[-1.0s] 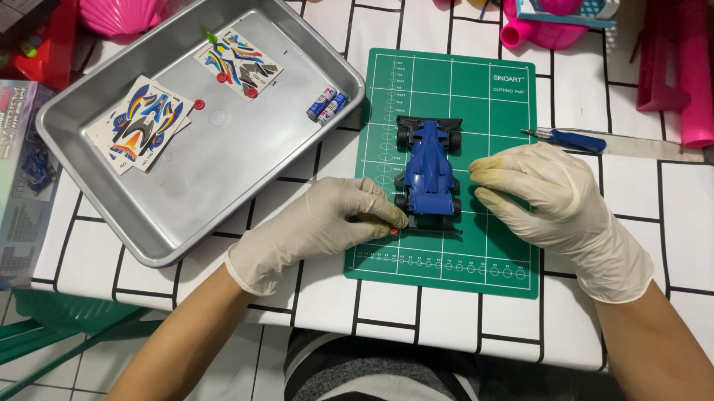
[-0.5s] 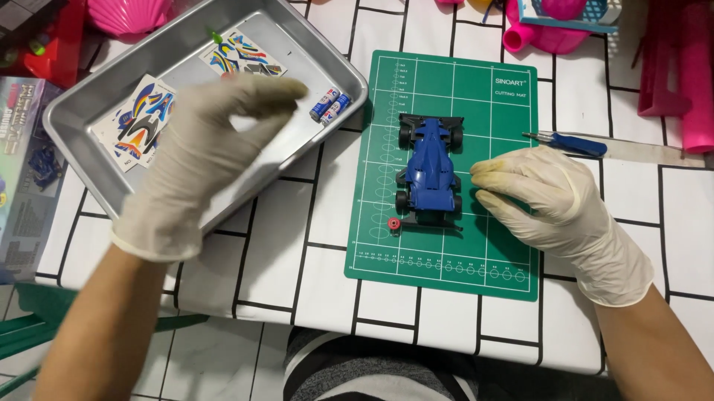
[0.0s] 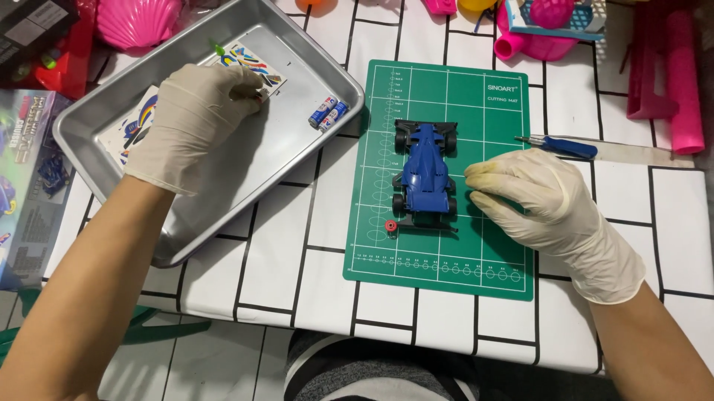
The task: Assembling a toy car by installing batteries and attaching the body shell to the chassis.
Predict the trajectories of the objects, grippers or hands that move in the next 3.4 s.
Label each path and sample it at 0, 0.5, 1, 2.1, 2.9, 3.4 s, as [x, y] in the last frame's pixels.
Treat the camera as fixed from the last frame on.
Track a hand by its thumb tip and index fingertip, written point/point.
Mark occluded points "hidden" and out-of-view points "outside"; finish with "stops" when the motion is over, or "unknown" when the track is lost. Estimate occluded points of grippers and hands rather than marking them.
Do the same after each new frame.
small red roller: [269, 92] [275, 89] [395, 112] hidden [399, 121] [397, 122]
left hand: [258, 103]/[258, 81] [270, 100]/[281, 75] [389, 114]/[404, 103] [394, 124]/[405, 121] [396, 120]/[410, 112] [367, 91]/[405, 81]

